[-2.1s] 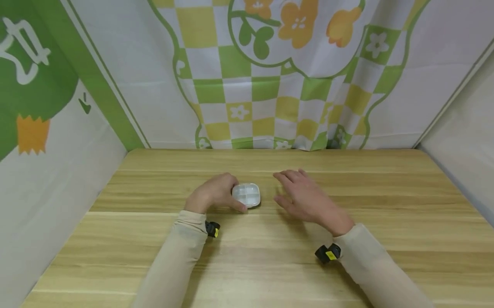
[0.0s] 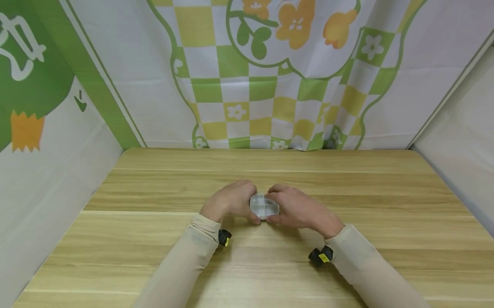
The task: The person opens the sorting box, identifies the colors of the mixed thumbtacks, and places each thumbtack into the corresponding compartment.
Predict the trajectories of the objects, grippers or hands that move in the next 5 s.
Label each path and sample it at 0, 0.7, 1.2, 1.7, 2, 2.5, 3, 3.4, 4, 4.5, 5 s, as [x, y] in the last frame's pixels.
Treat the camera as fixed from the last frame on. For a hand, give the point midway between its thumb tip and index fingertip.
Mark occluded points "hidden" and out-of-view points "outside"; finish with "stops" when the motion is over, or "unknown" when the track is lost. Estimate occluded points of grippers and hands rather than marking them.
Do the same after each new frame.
left hand: [249, 212] [248, 212] [248, 212] [247, 214] [247, 213] [247, 212] [247, 212] [247, 212] [246, 211] [250, 204] [250, 201]
right hand: [258, 209] [259, 205] [260, 198] [261, 190] [264, 188] [267, 187] [269, 186] [269, 185] [267, 184] [272, 180] [292, 190]

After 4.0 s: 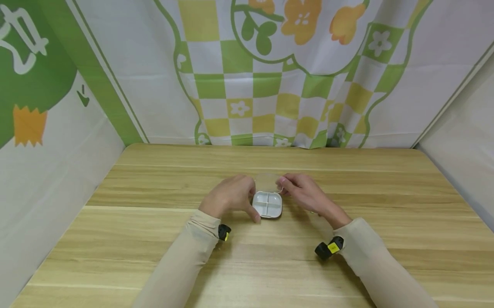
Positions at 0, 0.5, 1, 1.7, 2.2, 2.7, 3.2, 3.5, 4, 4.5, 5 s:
green thumbtack: hidden [309, 204] [309, 204] hidden hidden [305, 201] [296, 190] [290, 188] [283, 187] [279, 188] [276, 191]
left hand: [249, 209] [253, 202] stops
right hand: [270, 182] [275, 178] [296, 188] [302, 201] [303, 201] [301, 198] [291, 191] [284, 188] [278, 186] [274, 188] [271, 190]

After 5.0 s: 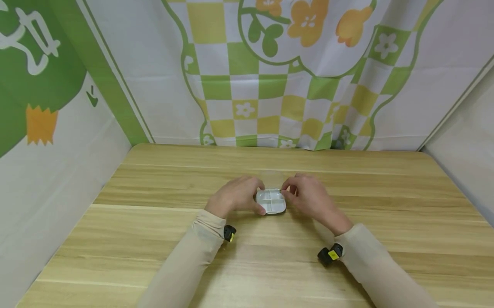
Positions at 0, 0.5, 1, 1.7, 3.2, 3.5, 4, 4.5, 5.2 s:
right hand: [275, 191] [274, 193] [275, 193] [274, 194] [286, 188] [293, 189] [305, 199] [311, 209] [311, 210]

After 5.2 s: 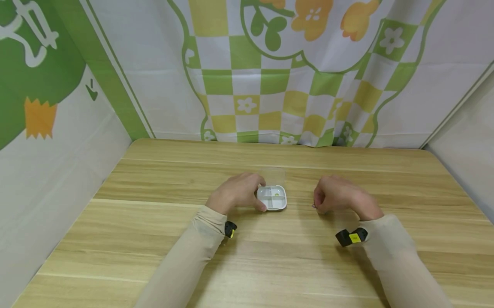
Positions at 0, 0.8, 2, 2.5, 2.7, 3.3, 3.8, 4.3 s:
yellow thumbtack: [314, 206] hidden [309, 191] [297, 189] [292, 187] [287, 188] [282, 191] [281, 192]
right hand: [312, 208] [311, 205] [303, 191] [291, 188] [286, 187] [280, 188] [277, 190] [275, 191]

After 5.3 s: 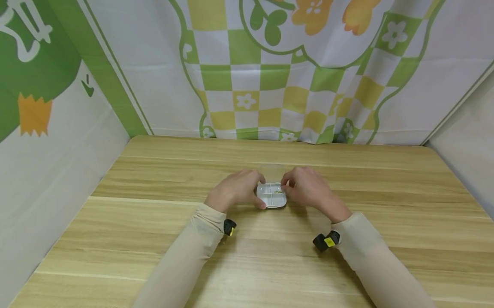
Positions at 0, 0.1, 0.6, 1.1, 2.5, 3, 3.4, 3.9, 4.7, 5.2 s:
red thumbtack: [316, 201] [316, 201] [316, 201] [316, 201] [315, 200] [315, 200] [315, 198] [310, 190] [296, 187] [285, 189]
right hand: [275, 186] [277, 186] [288, 182] [295, 181] [309, 197] [308, 199] [311, 196] [306, 191] [290, 186] [278, 189]

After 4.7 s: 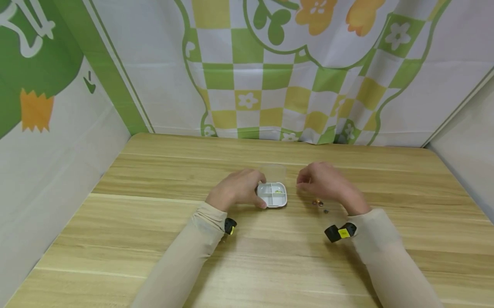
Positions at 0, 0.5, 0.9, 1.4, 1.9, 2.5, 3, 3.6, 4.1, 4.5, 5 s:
red thumbtack: [297, 187] [286, 189] [279, 192] [277, 195] [277, 198] stops
right hand: [291, 186] [279, 189] [274, 191] [272, 195] [271, 198] [271, 199] [270, 200] [270, 199] [275, 195] [280, 194] [288, 193]

